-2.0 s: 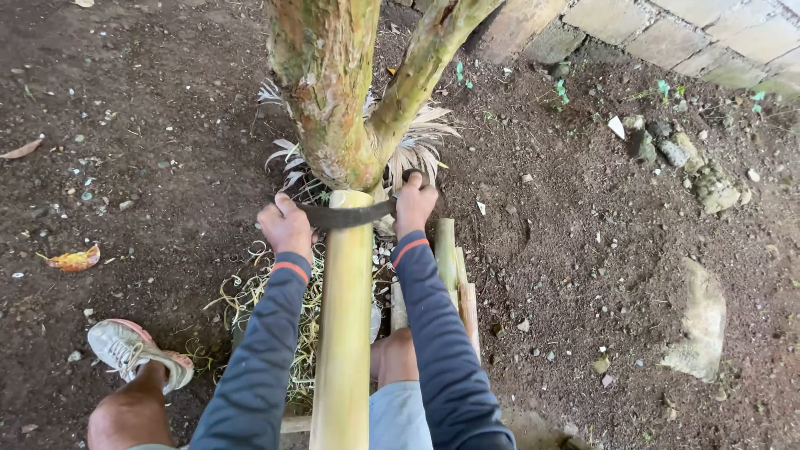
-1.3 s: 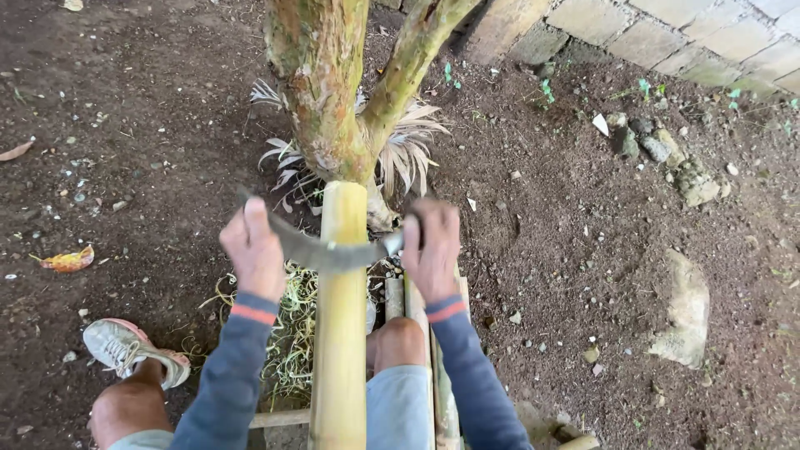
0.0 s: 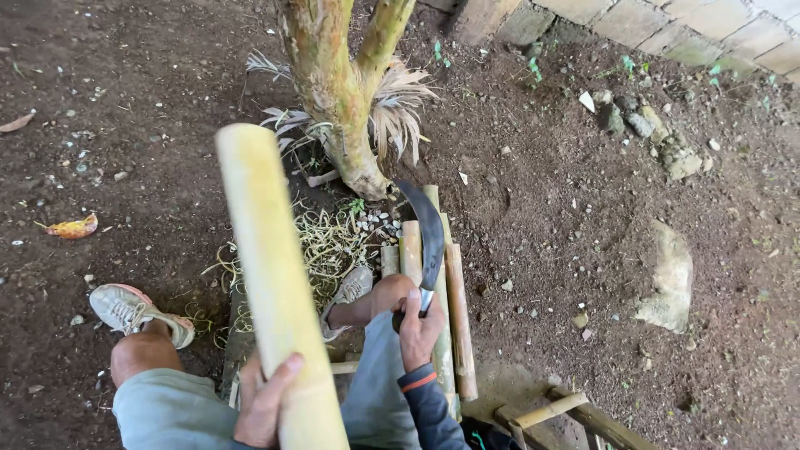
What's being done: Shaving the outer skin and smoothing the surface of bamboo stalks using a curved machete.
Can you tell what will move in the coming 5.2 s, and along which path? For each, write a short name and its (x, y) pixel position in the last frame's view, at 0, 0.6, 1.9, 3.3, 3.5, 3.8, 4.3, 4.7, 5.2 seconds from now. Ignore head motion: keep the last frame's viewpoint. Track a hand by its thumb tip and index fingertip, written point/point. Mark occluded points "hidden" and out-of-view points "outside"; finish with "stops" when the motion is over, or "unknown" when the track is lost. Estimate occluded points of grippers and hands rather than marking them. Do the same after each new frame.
curved machete: (432, 244) (372, 193) (446, 243) (467, 296) (441, 301) (441, 267) (439, 256) (431, 235) (460, 293)
pale shaved bamboo stalk: (278, 294) (200, 292) (154, 349) (127, 363) stops
green-skinned bamboo stalk: (411, 260) (411, 260) (411, 260) (411, 260) (411, 260) (411, 260) (411, 260) (431, 254) (439, 258)
left hand: (296, 361)/(296, 342) (245, 367)/(223, 340) (175, 372)/(158, 378) (72, 427)/(63, 427) (134, 401)/(118, 398) (210, 414)/(163, 385) (190, 404)/(153, 379) (201, 402)/(175, 374) (408, 319)/(405, 292)
right hand: (418, 291)/(408, 304) (374, 241)/(377, 246) (431, 287)/(425, 292) (457, 328)/(453, 335) (437, 328)/(434, 338) (438, 290)/(441, 298) (433, 264)/(442, 259) (440, 260)/(446, 260) (480, 336)/(491, 334)

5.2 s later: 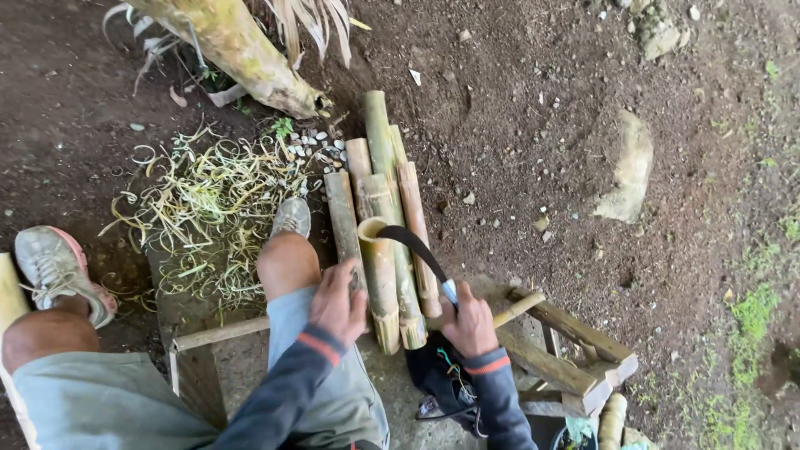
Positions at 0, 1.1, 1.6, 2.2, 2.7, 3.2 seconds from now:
curved machete: (421, 250) (522, 341) (462, 221) (447, 118) (400, 114) (337, 178)
green-skinned bamboo stalk: (381, 283) (488, 424) (290, 349) (302, 353) (317, 356) (288, 356)
left hand: (359, 291)/(354, 259) (458, 342)/(448, 295) outside/(78, 387) unknown
right hand: (444, 299)/(456, 296) (497, 364)/(488, 366) (444, 243)/(435, 231) (420, 168)/(399, 144) (384, 147)/(358, 135) (339, 187)/(326, 187)

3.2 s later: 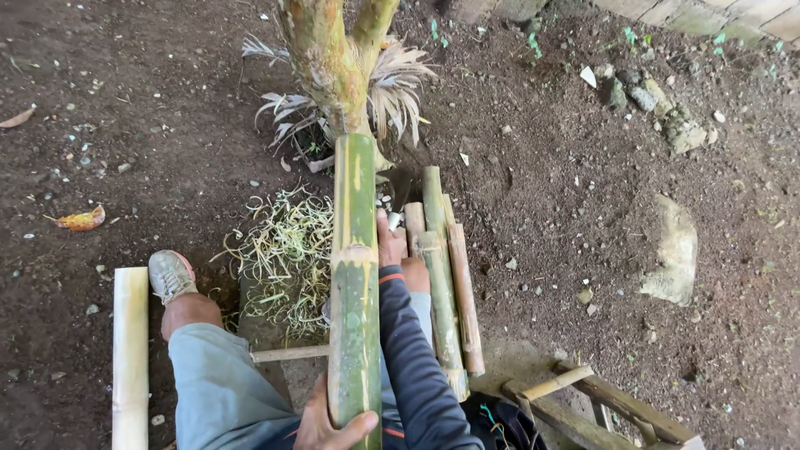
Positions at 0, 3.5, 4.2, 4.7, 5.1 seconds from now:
curved machete: (390, 204) (361, 167) (346, 185) (347, 206) (355, 230)
left hand: (368, 416)/(350, 357) (349, 258)/(343, 239) (322, 173)/(305, 167) (344, 204)/(348, 208) (313, 220)/(303, 222)
right hand: (391, 209)/(381, 212) (406, 188)/(397, 168) (389, 196)/(377, 164) (383, 229)/(387, 224) (378, 254)/(403, 235)

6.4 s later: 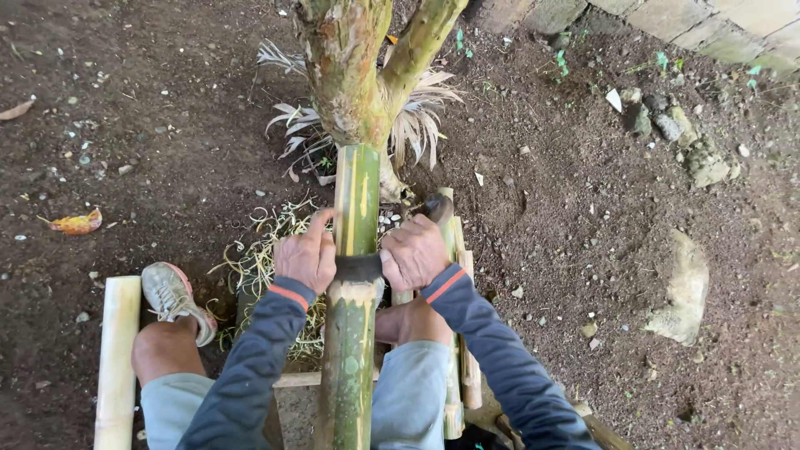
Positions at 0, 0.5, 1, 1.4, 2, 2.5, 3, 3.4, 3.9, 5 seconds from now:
curved machete: (359, 267) (363, 250) (362, 264) (363, 231) (367, 231) (369, 234) (367, 249) (368, 197) (372, 154) (367, 156)
left hand: (327, 233)/(332, 210) (326, 220)/(330, 194) (318, 225)/(326, 210) (316, 177)/(314, 159) (289, 192)/(297, 210) (296, 187)/(313, 211) (293, 216)/(310, 238) (296, 163)/(304, 179) (297, 122)/(306, 140) (292, 136)/(298, 149)
right hand: (384, 257)/(395, 255) (388, 236)/(402, 232) (395, 245)/(406, 247) (398, 215)/(404, 216) (412, 205)/(453, 188) (445, 194)/(439, 198) (448, 190)/(443, 190) (448, 152)/(444, 157) (439, 115)/(436, 121) (433, 108)/(431, 118)

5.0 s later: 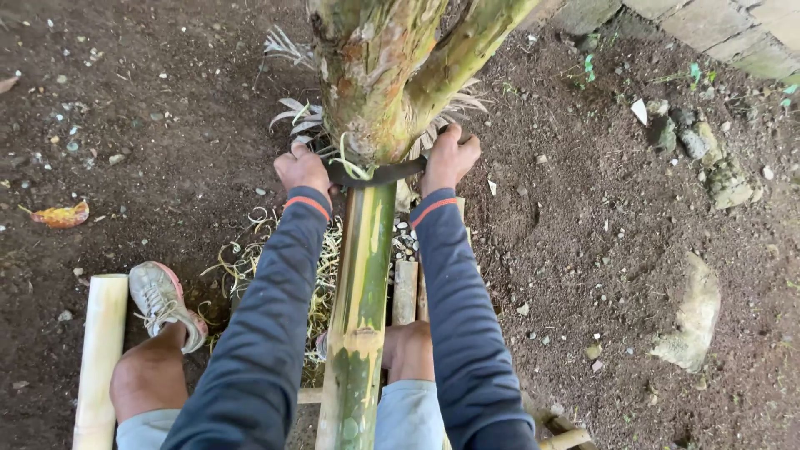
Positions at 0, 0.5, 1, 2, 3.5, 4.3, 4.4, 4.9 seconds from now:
curved machete: (378, 175) (363, 218) (363, 288) (376, 198) (361, 248) (374, 164) (373, 161) (363, 281)
left hand: (295, 146)/(300, 159) (281, 186)/(288, 201) (281, 253)/(301, 279) (290, 153)/(304, 179) (276, 214)/(292, 240) (288, 126)/(291, 143) (291, 123)/(297, 142) (279, 241)/(295, 269)
right hand: (456, 129)/(452, 138) (445, 168)/(446, 171) (446, 229)/(440, 230) (454, 155)/(448, 159) (443, 188)/(438, 192) (450, 122)/(443, 129) (451, 124)/(446, 130) (442, 222)/(432, 224)

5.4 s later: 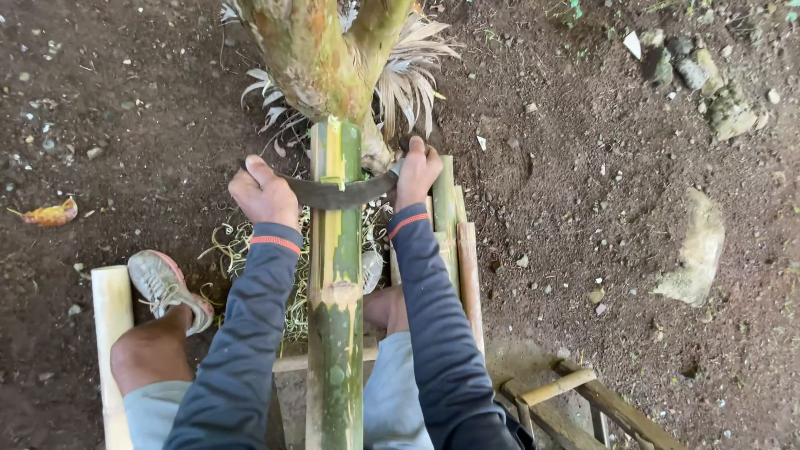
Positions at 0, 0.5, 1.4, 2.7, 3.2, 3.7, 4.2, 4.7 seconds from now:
curved machete: (346, 195) (353, 145) (347, 259) (346, 231) (342, 224) (337, 255) (340, 204) (345, 233)
left hand: (252, 158)/(269, 186) (258, 97)/(272, 125) (259, 225)/(278, 251) (253, 195)/(274, 220) (252, 186)/(272, 211) (251, 225)/(270, 250) (252, 162)/(273, 183) (259, 192)/(269, 214)
right hand: (417, 139)/(408, 144) (422, 99)/(412, 104) (421, 189)/(411, 189) (418, 172)/(411, 173) (419, 164)/(410, 167) (421, 179)/(416, 178) (424, 152)/(420, 155) (419, 178)/(411, 180)

